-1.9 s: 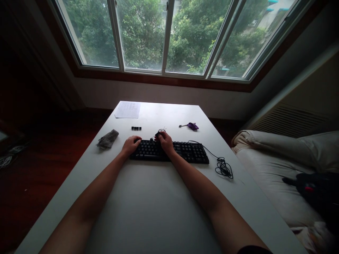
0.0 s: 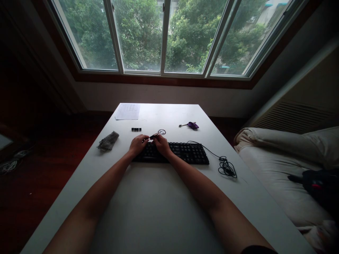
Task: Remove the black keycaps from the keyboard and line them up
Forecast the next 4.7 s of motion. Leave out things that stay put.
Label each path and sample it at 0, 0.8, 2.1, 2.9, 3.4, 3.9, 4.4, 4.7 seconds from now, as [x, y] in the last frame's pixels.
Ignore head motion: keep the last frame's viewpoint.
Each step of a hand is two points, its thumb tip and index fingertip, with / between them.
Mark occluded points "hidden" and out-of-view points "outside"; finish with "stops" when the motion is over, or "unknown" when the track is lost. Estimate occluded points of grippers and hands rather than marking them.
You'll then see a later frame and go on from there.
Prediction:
black keyboard: [169, 153] [169, 153] [169, 153] [169, 153] [169, 153] [169, 153] [168, 150] [166, 147]
black wire keycap puller: [154, 137] [159, 135] [166, 141] [166, 141] [167, 141] [166, 141] [165, 140] [164, 136]
black keycap: [148, 139] [149, 136] [144, 128] stops
left hand: [148, 140]/[150, 138] [150, 137]/[152, 134] [145, 130]/[147, 128] [144, 129]/[145, 127] [145, 129]/[146, 128] [145, 129]/[147, 127] [153, 151]/[154, 143] [155, 153]/[154, 140]
right hand: [154, 139]/[152, 138] [160, 136]/[159, 136] [166, 143]/[165, 143] [166, 143]/[165, 143] [166, 144]/[164, 144] [166, 144]/[164, 143] [165, 142]/[163, 141] [165, 137]/[164, 137]

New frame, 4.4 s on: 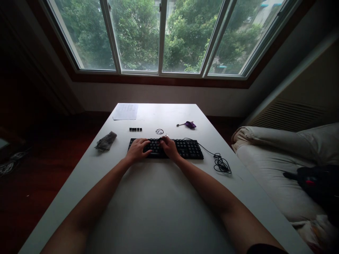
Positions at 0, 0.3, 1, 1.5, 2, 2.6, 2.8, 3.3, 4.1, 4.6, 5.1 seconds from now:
black keyboard: [165, 149] [163, 146] [162, 142] stops
black wire keycap puller: [162, 139] [161, 135] [159, 130] [152, 125] [149, 127] [149, 127] [150, 127] [154, 128] [148, 132] stops
right hand: [161, 140]/[160, 140] [162, 136]/[161, 136] [160, 130]/[159, 130] [152, 126]/[151, 125] [149, 127]/[148, 127] [147, 126]/[148, 126] [149, 126]/[149, 125] [155, 124]/[157, 126] [149, 128]/[151, 130] stops

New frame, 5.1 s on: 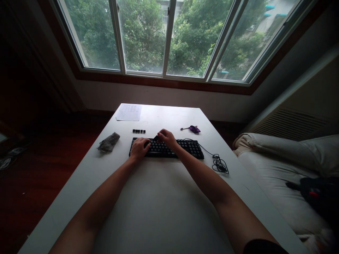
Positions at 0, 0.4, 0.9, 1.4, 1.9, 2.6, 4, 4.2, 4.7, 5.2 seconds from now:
black wire keycap puller: [156, 138] [161, 134] [152, 142] [149, 130] [148, 129] [149, 129] [160, 129] [158, 131] stops
black keycap: hidden hidden [150, 142] [147, 132] stops
left hand: [149, 144]/[151, 141] [148, 144]/[150, 140] [137, 141]/[138, 139] stops
right hand: [158, 134]/[159, 136] [161, 131]/[161, 133] [149, 145]/[148, 142] [148, 133]/[147, 131] [146, 132]/[146, 130] [147, 132]/[147, 129] [161, 125]/[160, 127] [159, 129]/[158, 129] [156, 129]/[154, 129] [157, 133]/[156, 133]

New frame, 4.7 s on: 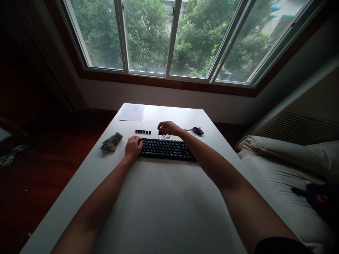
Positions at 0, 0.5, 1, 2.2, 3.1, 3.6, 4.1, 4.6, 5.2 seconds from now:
black wire keycap puller: [160, 132] [160, 134] [166, 134] [160, 140] [164, 135] [154, 143] [155, 131] [154, 131] [161, 127]
black keycap: hidden hidden hidden hidden hidden [152, 143] [153, 132] stops
left hand: [141, 142]/[142, 141] [141, 142]/[142, 141] [142, 142]/[142, 140] [153, 147]/[154, 144] [147, 143]/[147, 142] stops
right hand: [160, 130]/[159, 131] [161, 134]/[161, 134] [167, 133]/[168, 133] [159, 143]/[160, 142] [165, 135]/[163, 136] [153, 145]/[152, 141] [154, 134]/[153, 131] [153, 134]/[153, 129] [159, 127]/[160, 130]

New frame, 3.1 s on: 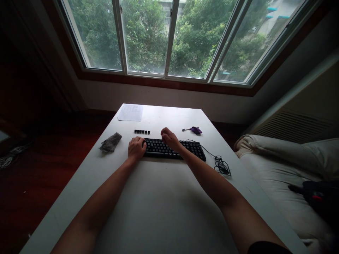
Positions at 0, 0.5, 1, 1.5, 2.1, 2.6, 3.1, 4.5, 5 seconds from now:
black wire keycap puller: [163, 135] [153, 142] [154, 131] [153, 131] [160, 127] [165, 132] [162, 134] [157, 139] [157, 140]
black keycap: hidden [151, 142] [152, 132] stops
left hand: [145, 143]/[146, 142] [145, 143]/[145, 142] [145, 143]/[146, 141] [145, 143]/[145, 141] [145, 143]/[146, 141] [145, 143]/[146, 141] [145, 144]/[146, 141] [153, 148]/[153, 143] [152, 147]/[153, 145]
right hand: [163, 135]/[162, 135] [151, 144]/[151, 141] [153, 134]/[152, 131] [151, 134]/[151, 129] [158, 127]/[159, 129] [164, 129]/[164, 129] [160, 133]/[160, 133] [158, 141]/[156, 141] [157, 141]/[156, 142]

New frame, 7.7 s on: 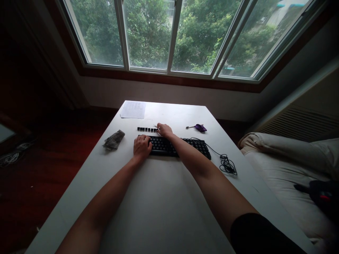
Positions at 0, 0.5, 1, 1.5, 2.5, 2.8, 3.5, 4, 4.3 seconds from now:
black wire keycap puller: [158, 127] [158, 127] [167, 122] [172, 129] [170, 131] [171, 133] [170, 135] [164, 138] [162, 139]
left hand: [151, 142]/[151, 140] [151, 142]/[151, 140] [151, 142]/[153, 139] [152, 142]/[153, 139] [152, 143]/[153, 139] [152, 143]/[153, 139] [154, 144]/[155, 140] [158, 146]/[159, 144] [158, 147]/[159, 142]
right hand: [158, 131]/[158, 128] [157, 130]/[158, 127] [166, 122]/[165, 125] [170, 128]/[170, 127] [169, 131]/[169, 131] [171, 135]/[170, 134] [171, 135]/[170, 135] [164, 141]/[163, 140] [163, 140]/[162, 140]

